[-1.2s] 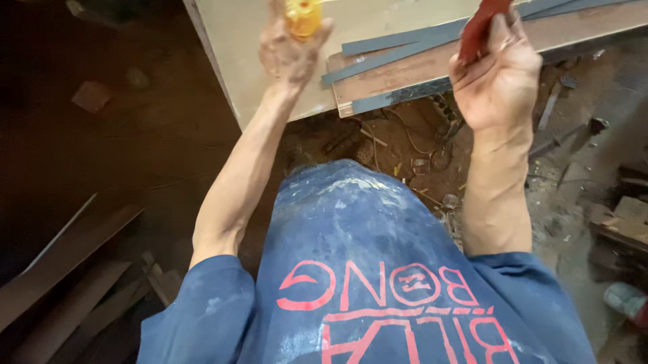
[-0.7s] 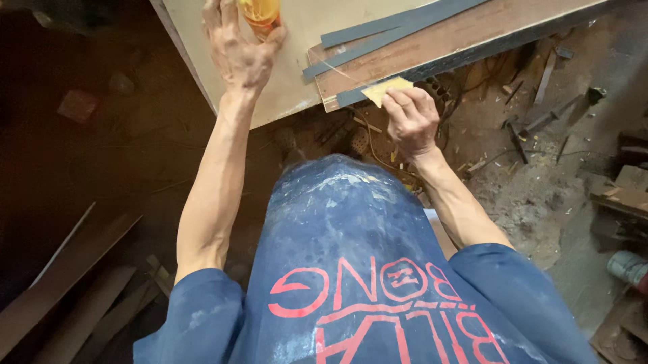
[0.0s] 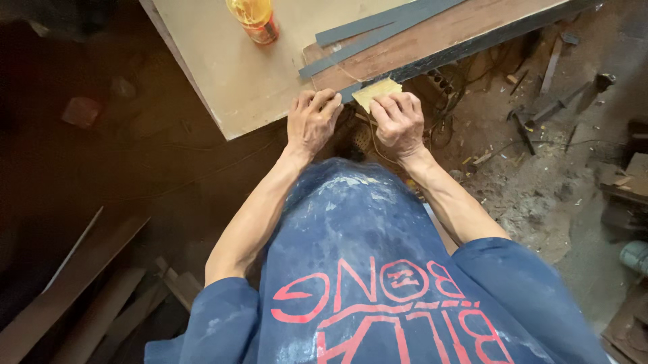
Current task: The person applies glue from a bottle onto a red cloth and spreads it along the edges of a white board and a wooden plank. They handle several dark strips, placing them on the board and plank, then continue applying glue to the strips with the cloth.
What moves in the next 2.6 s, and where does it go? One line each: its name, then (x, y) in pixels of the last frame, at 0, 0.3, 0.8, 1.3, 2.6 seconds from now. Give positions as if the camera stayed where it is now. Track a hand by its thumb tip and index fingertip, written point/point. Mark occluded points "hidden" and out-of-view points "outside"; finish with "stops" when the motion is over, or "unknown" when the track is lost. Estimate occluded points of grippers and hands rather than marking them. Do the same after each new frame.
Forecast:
red cloth coated with yellow glue: (377, 95) (370, 94) (361, 91) (381, 86) (393, 88)
right hand: (380, 109)/(376, 100) (371, 106)/(369, 100) (359, 109)/(359, 102) (381, 89)/(381, 74) (389, 101)/(390, 99)

